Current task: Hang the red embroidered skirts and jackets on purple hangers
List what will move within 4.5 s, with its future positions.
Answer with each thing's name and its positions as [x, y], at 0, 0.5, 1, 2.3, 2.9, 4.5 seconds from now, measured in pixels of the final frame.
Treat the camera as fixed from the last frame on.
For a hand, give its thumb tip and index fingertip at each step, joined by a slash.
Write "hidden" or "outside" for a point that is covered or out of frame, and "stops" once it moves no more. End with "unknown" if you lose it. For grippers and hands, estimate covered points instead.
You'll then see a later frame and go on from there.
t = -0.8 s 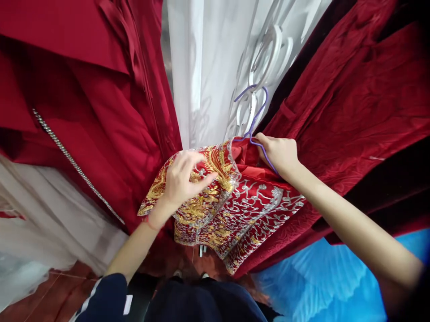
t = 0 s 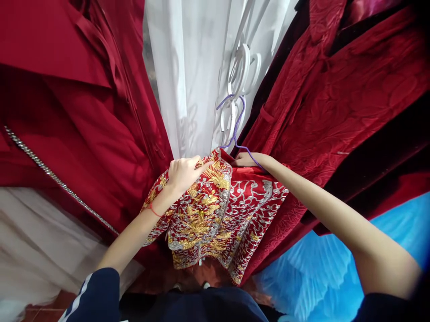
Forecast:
red and gold embroidered jacket: [200, 201] [198, 197] [195, 195] [203, 204] [208, 200] [223, 188]
left hand: [213, 160]/[196, 170] [208, 161]/[191, 167] [204, 158]/[185, 162] [202, 161]/[185, 165] [201, 161]/[184, 165] [192, 238]/[191, 235]
right hand: [229, 165]/[237, 169] [246, 133]/[243, 138] [263, 160]/[266, 158] unknown

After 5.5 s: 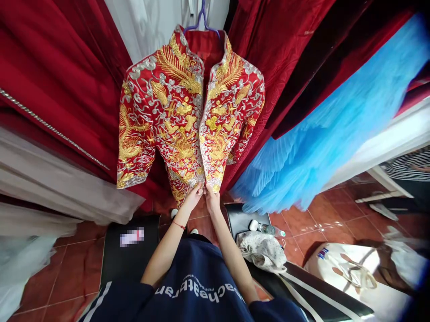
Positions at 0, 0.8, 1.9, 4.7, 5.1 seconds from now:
red and gold embroidered jacket: [198, 116] [198, 119] [195, 122] [192, 121] [192, 107]
right hand: [206, 184]/[206, 186] [206, 191]/[204, 194] [208, 180]/[202, 187] [196, 88]/[198, 98] [229, 72]/[242, 57]

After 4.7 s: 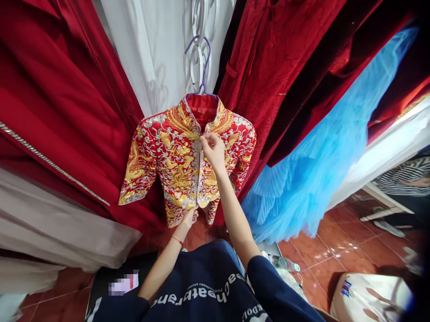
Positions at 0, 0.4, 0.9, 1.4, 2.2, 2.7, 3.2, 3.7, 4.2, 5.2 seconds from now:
red and gold embroidered jacket: [195, 157] [196, 148] [201, 140] [201, 150] [204, 145] [202, 147] [202, 147] [199, 151] [197, 154] [193, 150]
left hand: [201, 202]/[203, 203] [162, 125]/[158, 119] [166, 104]/[161, 110] [167, 119]/[159, 120] [165, 120]/[161, 112] unknown
right hand: [200, 133]/[201, 140] [227, 123]/[236, 111] [238, 105]/[244, 118] [236, 116]/[239, 121] [255, 120]/[254, 110] unknown

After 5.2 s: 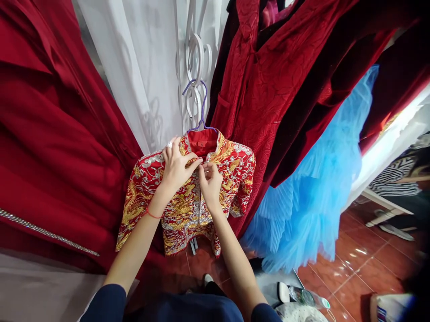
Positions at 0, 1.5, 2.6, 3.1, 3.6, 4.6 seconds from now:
red and gold embroidered jacket: [195, 186] [199, 183] [205, 177] [225, 177] [246, 190] [225, 255]
left hand: [199, 159]/[197, 157] [189, 183]/[183, 165] [145, 167]/[140, 151] [141, 137]/[142, 139] [149, 144]/[150, 158] [223, 244]/[217, 226]
right hand: [201, 165]/[202, 167] [203, 204]/[201, 212] [216, 167]/[235, 152] [247, 146]/[243, 141] [256, 147]/[253, 158] unknown

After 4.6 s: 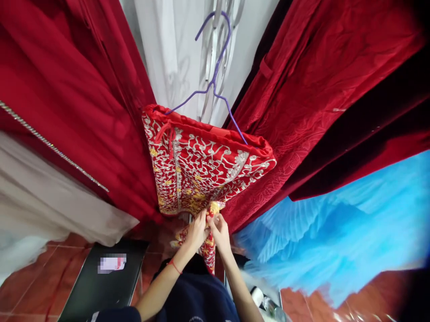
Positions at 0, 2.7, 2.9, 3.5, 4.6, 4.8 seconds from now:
red and gold embroidered jacket: [205, 237] outside outside outside hidden hidden

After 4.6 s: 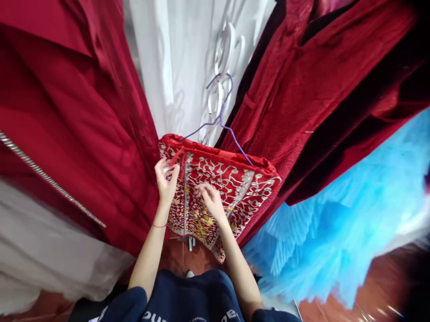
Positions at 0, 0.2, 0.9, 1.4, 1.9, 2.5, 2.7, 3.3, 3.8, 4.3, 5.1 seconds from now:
red embroidered skirt: [212, 192] [215, 192] [206, 187] [203, 188] [204, 187] [206, 186] [206, 185] [202, 185] [204, 189] [203, 187] [205, 186]
left hand: [178, 168]/[169, 160] [176, 157]/[167, 150] [186, 163]/[194, 169] [174, 161]/[177, 163] [158, 163]/[161, 163] [186, 148]/[192, 157] [192, 160]/[189, 172] [184, 161]/[184, 168] [190, 166]/[188, 167] [187, 167]/[187, 166] [179, 161]/[178, 163]
right hand: [202, 187]/[196, 188] [193, 178]/[189, 174] [202, 165]/[200, 168] [210, 168]/[209, 173] [243, 184]/[243, 193] [201, 169]/[200, 171] [192, 152]/[195, 170] [187, 163]/[190, 172] [196, 171]/[196, 178] [190, 168]/[195, 176] [198, 164]/[200, 170]

